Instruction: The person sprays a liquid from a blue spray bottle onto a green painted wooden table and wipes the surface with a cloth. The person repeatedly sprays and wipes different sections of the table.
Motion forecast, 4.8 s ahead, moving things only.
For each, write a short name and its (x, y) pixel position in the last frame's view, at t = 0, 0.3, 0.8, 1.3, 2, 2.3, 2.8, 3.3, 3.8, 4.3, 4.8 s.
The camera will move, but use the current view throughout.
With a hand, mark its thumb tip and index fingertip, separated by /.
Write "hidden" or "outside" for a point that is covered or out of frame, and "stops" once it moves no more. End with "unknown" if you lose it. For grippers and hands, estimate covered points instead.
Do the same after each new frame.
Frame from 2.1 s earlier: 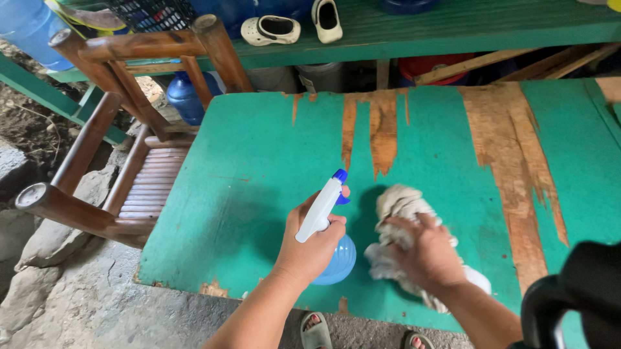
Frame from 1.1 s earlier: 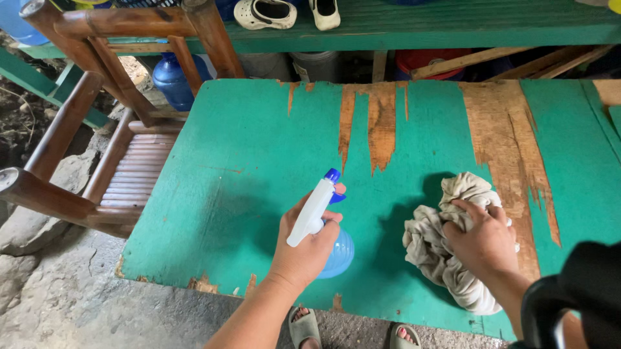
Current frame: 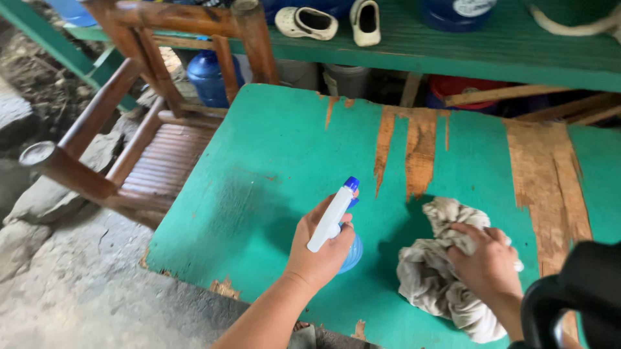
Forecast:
blue spray bottle: (338, 231) (342, 231) (340, 235) (338, 238) (355, 225) (358, 227) (361, 227) (359, 227) (360, 229) (351, 229) (352, 228)
off-white cloth: (451, 267) (487, 254) (483, 262) (424, 267) (498, 267) (487, 268) (429, 261) (493, 270) (411, 263) (461, 260) (450, 262)
left hand: (348, 226)/(352, 195) (354, 226)/(348, 196) (351, 228)/(349, 201) (350, 230)/(350, 203) (368, 219)/(361, 188) (372, 221)/(367, 189) (375, 226)/(370, 191) (373, 227)/(372, 193) (376, 229)/(372, 194) (363, 226)/(360, 194) (364, 226)/(361, 194)
right hand: (452, 250)/(454, 227) (492, 234)/(502, 211) (467, 251)/(492, 220) (410, 270)/(412, 230) (503, 257)/(518, 226) (471, 260)/(486, 226) (420, 262)/(423, 229) (500, 257)/(517, 235) (396, 269)/(398, 234) (465, 253)/(473, 225) (434, 256)/(446, 225)

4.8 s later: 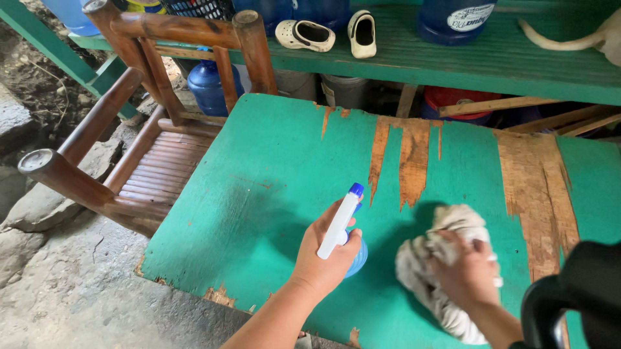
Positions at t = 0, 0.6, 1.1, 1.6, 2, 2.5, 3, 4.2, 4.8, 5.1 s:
blue spray bottle: (344, 235) (346, 232) (353, 234) (383, 243) (389, 245) (391, 245) (388, 243) (387, 245) stops
off-white cloth: (446, 269) (449, 267) (473, 266) (425, 282) (472, 248) (483, 247) (454, 271) (443, 288) (502, 255) (490, 269)
left hand: (357, 232)/(354, 201) (359, 230)/(354, 198) (364, 232)/(361, 197) (393, 244)/(387, 209) (397, 241)/(393, 209) (399, 242)/(398, 207) (398, 241)/(393, 208) (397, 243)/(393, 209) (394, 244)/(390, 208) (392, 242)/(387, 209)
right hand: (430, 262)/(442, 231) (451, 260)/(456, 230) (461, 260)/(466, 230) (416, 295)/(401, 259) (472, 241)/(461, 215) (452, 264)/(467, 218) (437, 286)/(436, 236) (433, 306)/(427, 259) (486, 251)/(508, 219) (466, 277)/(476, 239)

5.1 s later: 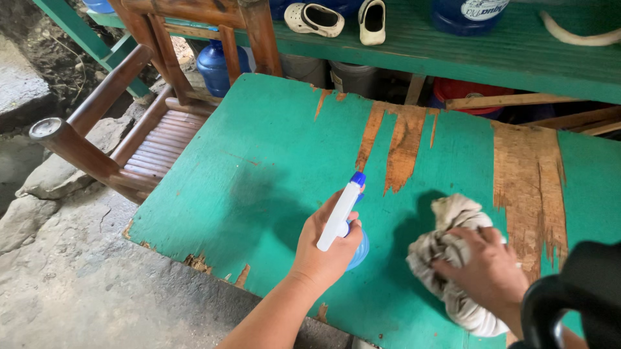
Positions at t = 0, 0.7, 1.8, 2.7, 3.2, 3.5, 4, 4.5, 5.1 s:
blue spray bottle: (346, 225) (349, 227) (354, 225) (296, 207) (297, 204) (297, 204) (295, 203) (292, 201) (254, 192)
off-white cloth: (460, 262) (422, 264) (409, 272) (484, 223) (425, 254) (379, 263) (434, 216) (473, 231) (384, 255)
left hand: (356, 223)/(355, 190) (361, 226)/(359, 190) (364, 222)/(363, 186) (302, 201)/(301, 168) (305, 196)/(301, 165) (305, 197)/(303, 165) (303, 197)/(302, 165) (298, 195)/(300, 163) (261, 191)/(273, 164)
right hand: (434, 268)/(451, 231) (405, 267)/(411, 225) (393, 289)/(392, 246) (477, 216)/(511, 196) (403, 265)/(412, 227) (366, 281)/(363, 238) (421, 214)/(437, 184) (461, 224)/(491, 206) (360, 247)/(394, 227)

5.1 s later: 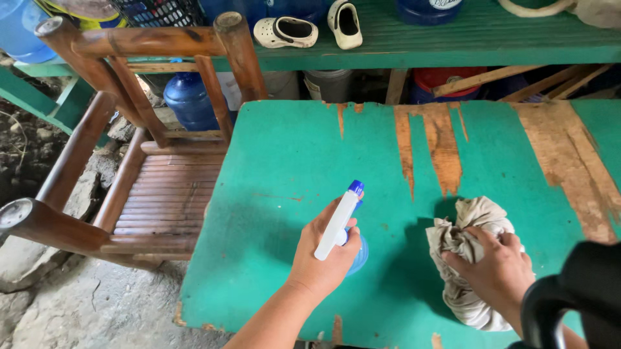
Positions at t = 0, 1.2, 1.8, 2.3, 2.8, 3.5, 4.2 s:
blue spray bottle: (344, 233) (265, 220) (260, 212) (257, 217) (266, 209) (306, 225) (336, 275)
off-white cloth: (473, 260) (442, 225) (461, 234) (361, 241) (447, 229) (481, 272) (431, 314)
left hand: (354, 230)/(355, 197) (274, 210)/(281, 185) (270, 192)/(267, 165) (266, 190)/(268, 175) (274, 188)/(274, 170) (320, 208)/(333, 186) (365, 260)/(381, 242)
right hand: (445, 258)/(469, 228) (432, 220)/(453, 192) (440, 235)/(469, 211) (342, 252)/(356, 216) (440, 227)/(462, 200) (464, 270)/(499, 247) (416, 314)/(446, 287)

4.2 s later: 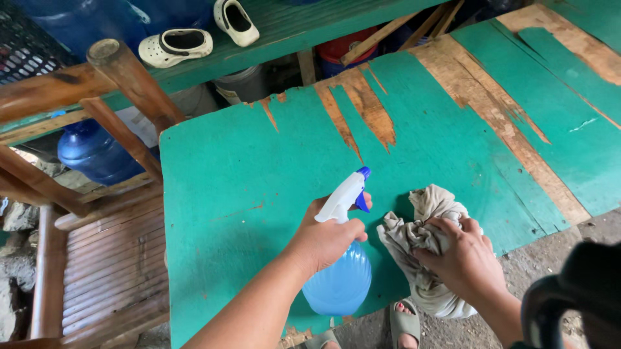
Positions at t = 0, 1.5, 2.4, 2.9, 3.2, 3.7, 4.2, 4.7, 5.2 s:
blue spray bottle: (338, 250) (414, 256) (458, 242) (482, 243) (474, 221) (388, 181) (369, 153) (374, 124) (378, 92)
off-white cloth: (429, 249) (535, 241) (540, 236) (546, 236) (548, 227) (535, 218) (507, 188) (478, 137) (446, 102)
left hand: (359, 224)/(367, 202) (431, 217)/(429, 218) (480, 203)/(474, 210) (501, 200)/(493, 206) (489, 184)/(481, 174) (391, 158)/(381, 136) (373, 141)/(367, 115) (375, 111)/(371, 91) (376, 80)/(371, 64)
right hand: (417, 255)/(432, 220) (525, 236)/(545, 206) (534, 237)/(546, 206) (543, 238)/(548, 203) (540, 218)/(543, 188) (515, 197)/(533, 173) (472, 184)/(484, 159) (448, 129)/(452, 105) (417, 95)/(417, 74)

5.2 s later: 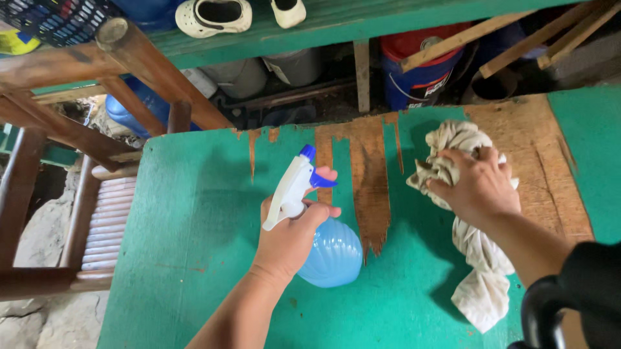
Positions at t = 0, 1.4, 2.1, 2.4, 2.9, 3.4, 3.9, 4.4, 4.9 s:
blue spray bottle: (318, 226) (321, 336) (327, 327) (328, 309) (323, 304) (331, 320) (341, 340) (336, 341) (339, 330)
off-white cloth: (468, 211) (446, 316) (448, 267) (448, 219) (440, 181) (438, 239) outside (445, 310) (455, 260)
left hand: (320, 207)/(327, 173) (329, 311)/(346, 269) (336, 299)/(355, 258) (336, 282)/(348, 237) (331, 273)/(343, 229) (342, 293)/(357, 249) (352, 318)/(372, 277) (351, 315)/(367, 267) (351, 300)/(361, 245)
right hand: (427, 188)/(441, 152) outside/(409, 290) (416, 278)/(413, 231) (411, 215)/(413, 175) (406, 176)/(410, 136) (404, 260)/(404, 213) outside/(407, 335) (412, 330)/(402, 277) (418, 257)/(423, 212)

